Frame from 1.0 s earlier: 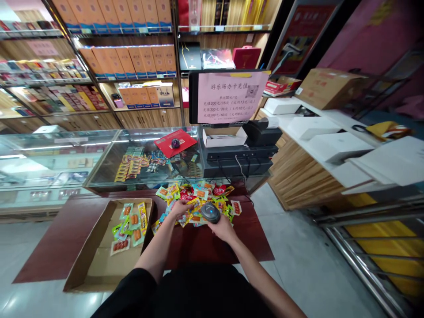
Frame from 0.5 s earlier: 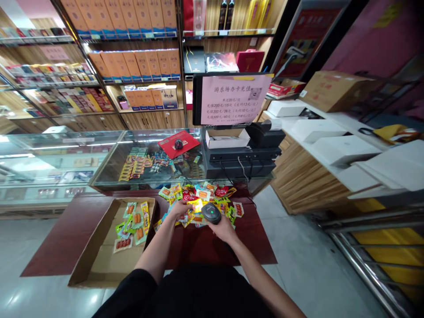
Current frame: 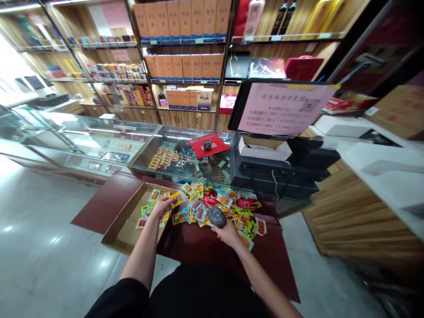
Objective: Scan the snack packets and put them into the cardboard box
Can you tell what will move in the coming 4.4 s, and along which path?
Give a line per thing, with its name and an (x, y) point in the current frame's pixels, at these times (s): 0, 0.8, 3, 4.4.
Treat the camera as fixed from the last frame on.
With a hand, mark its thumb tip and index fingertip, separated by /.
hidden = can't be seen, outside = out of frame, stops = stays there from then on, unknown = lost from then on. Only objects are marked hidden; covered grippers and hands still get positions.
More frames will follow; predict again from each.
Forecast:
gray handheld barcode scanner: (217, 217) (229, 219) (219, 219) (237, 222)
lime green snack packet: hidden hidden (204, 204) (158, 198)
left hand: (178, 198)/(175, 199) (201, 196)/(197, 196) (203, 203)/(200, 204) unknown
right hand: (214, 226)/(215, 227) (225, 226)/(226, 229) (217, 228)/(217, 225) (232, 230)/(233, 229)

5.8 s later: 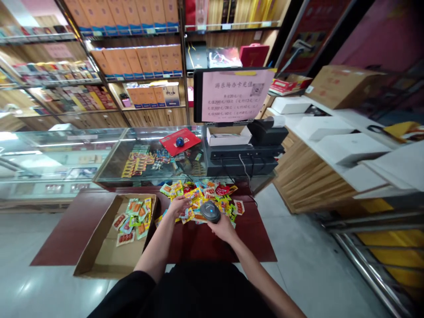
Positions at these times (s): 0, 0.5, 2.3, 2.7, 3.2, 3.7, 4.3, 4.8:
gray handheld barcode scanner: (210, 211) (197, 210) (177, 212) (211, 211) (234, 215) (228, 217) (194, 215) (180, 214)
small yellow snack packet: (193, 204) (180, 202) hidden hidden hidden hidden hidden hidden
green and black snack packet: hidden hidden hidden hidden (212, 209) (203, 206) (176, 207) (166, 208)
left hand: (192, 199)/(187, 200) (183, 199)/(179, 198) (142, 207)/(141, 207) (191, 202)/(188, 202) (211, 219)/(209, 208) (206, 212)/(203, 206) (177, 202)/(177, 201) unknown
right hand: (208, 222)/(208, 218) (196, 220)/(197, 218) (177, 224)/(179, 219) (208, 220)/(209, 219) (231, 223)/(232, 222) (226, 226)/(227, 227) (194, 225)/(194, 223) (181, 226)/(182, 223)

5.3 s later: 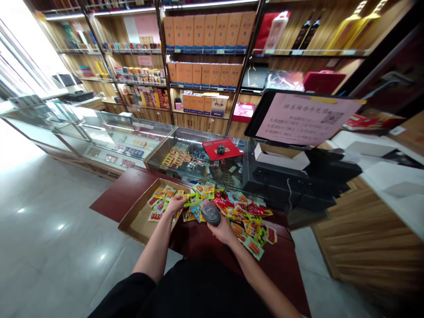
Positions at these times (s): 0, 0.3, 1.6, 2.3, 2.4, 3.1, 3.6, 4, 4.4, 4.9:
gray handheld barcode scanner: (210, 213) (209, 211) (285, 248) (241, 204) (238, 200) (214, 193) (197, 196) (241, 209) (280, 225) (278, 222)
green and black snack packet: (192, 201) (170, 195) hidden hidden hidden hidden hidden hidden hidden hidden
yellow-orange snack packet: hidden hidden (250, 225) (227, 192) (224, 189) (198, 185) (177, 194) hidden hidden hidden
left hand: (188, 196)/(185, 197) (168, 186)/(166, 188) (258, 229)/(253, 223) (230, 192)/(224, 190) (227, 189)/(221, 188) (198, 184)/(193, 184) (173, 184)/(170, 186) (222, 200)/(217, 200) (256, 220)/(250, 216) (256, 219)/(254, 217)
right hand: (209, 224)/(210, 221) (207, 221)/(207, 219) (281, 253)/(279, 252) (238, 211)/(238, 209) (233, 207)/(234, 205) (211, 202)/(212, 201) (196, 203)/(196, 200) (236, 216)/(237, 213) (276, 231)/(277, 228) (275, 227)/(274, 225)

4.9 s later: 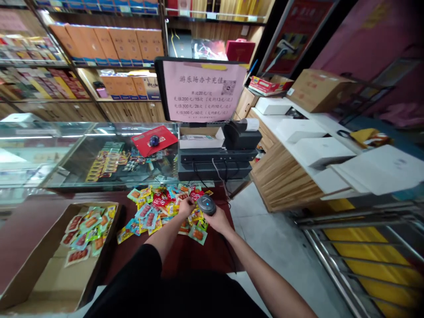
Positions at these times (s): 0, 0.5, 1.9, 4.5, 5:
gray handheld barcode scanner: (207, 206) (166, 219) (101, 229) (132, 212) (118, 217)
green and black snack packet: (194, 210) (151, 196) (24, 246) hidden hidden
yellow-edged snack packet: hidden hidden hidden (107, 210) (38, 257)
left hand: (195, 206)/(193, 204) (144, 201)/(140, 198) outside/(9, 242) (105, 208)/(101, 208) (34, 230)/(43, 230)
right hand: (204, 213)/(205, 209) (162, 236)/(160, 221) (97, 247)/(97, 233) (129, 226)/(130, 217) (116, 229)/(118, 223)

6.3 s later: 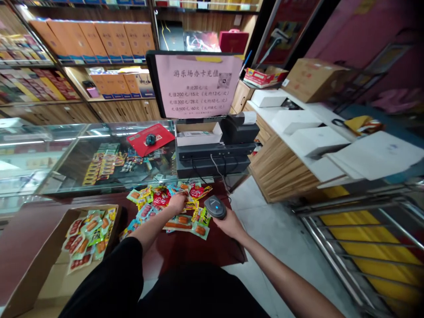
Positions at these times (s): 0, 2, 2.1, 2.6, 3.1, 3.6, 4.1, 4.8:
gray handheld barcode scanner: (215, 208) (111, 229) (112, 228) (113, 228) (150, 220) (206, 212) (214, 212) (167, 213)
long yellow sausage snack packet: hidden (107, 209) (108, 209) (111, 210) (98, 218) stops
yellow and red snack packet: hidden hidden hidden hidden hidden (179, 209) (182, 206) (143, 200)
left hand: (186, 205)/(189, 203) (74, 220)/(72, 219) unknown
right hand: (213, 216)/(212, 209) (111, 242)/(111, 231) (112, 242)/(112, 230) (112, 243)/(113, 231) (149, 235)/(148, 223) (205, 223)/(204, 216) (214, 221)/(212, 214) (166, 225)/(166, 218)

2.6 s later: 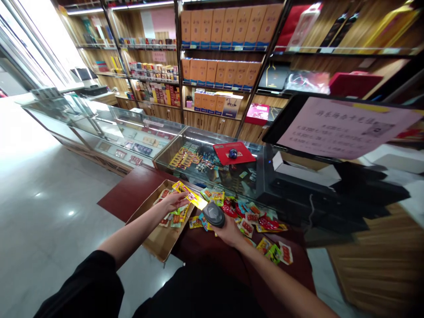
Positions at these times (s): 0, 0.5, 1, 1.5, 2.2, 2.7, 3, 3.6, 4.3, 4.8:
gray handheld barcode scanner: (213, 214) (242, 226) (299, 254) (304, 259) (254, 228) (217, 217) (206, 215) (219, 219) (297, 258) (299, 259)
long yellow sausage snack packet: (190, 195) (180, 197) stops
yellow and red snack packet: hidden hidden (252, 230) (255, 229) (230, 203) (202, 198) (185, 192) (180, 217) hidden hidden
left hand: (188, 193)/(185, 192) (191, 198)/(190, 198) (248, 231)/(249, 226) (253, 233)/(254, 231) (235, 211)/(231, 206) (204, 201)/(202, 199) (188, 196)/(187, 195) (193, 203)/(192, 201) (252, 230)/(258, 225) (256, 227)/(258, 225)
right hand: (211, 224)/(211, 216) (240, 238)/(238, 227) (297, 264)/(293, 256) (305, 270)/(300, 260) (254, 239)/(252, 232) (216, 228)/(215, 219) (206, 226)/(205, 217) (217, 230)/(217, 221) (296, 270)/(293, 260) (299, 270)/(295, 261)

